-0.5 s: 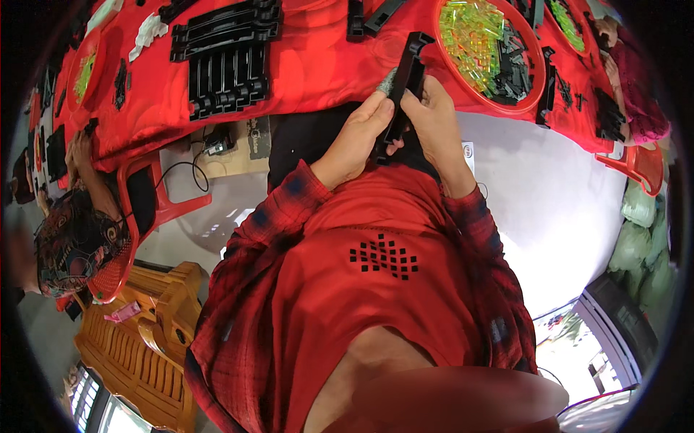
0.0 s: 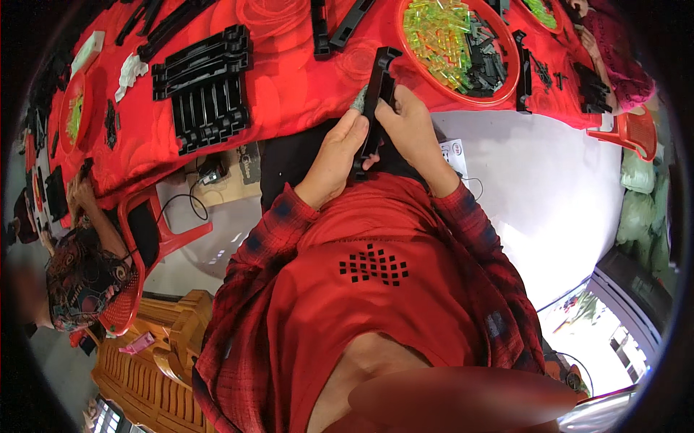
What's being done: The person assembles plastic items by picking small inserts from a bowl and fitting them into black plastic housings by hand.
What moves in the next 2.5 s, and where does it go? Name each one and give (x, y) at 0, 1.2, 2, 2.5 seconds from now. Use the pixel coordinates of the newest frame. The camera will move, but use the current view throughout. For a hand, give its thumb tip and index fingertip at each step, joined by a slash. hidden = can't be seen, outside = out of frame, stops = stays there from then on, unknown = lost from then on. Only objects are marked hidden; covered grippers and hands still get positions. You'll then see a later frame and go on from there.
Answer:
long black plastic housing: (374, 110) (392, 104) (373, 107) (372, 110)
right hand: (375, 102)/(381, 108) (392, 115)/(396, 97) (470, 41)/(478, 42) (484, 46)/(487, 51)

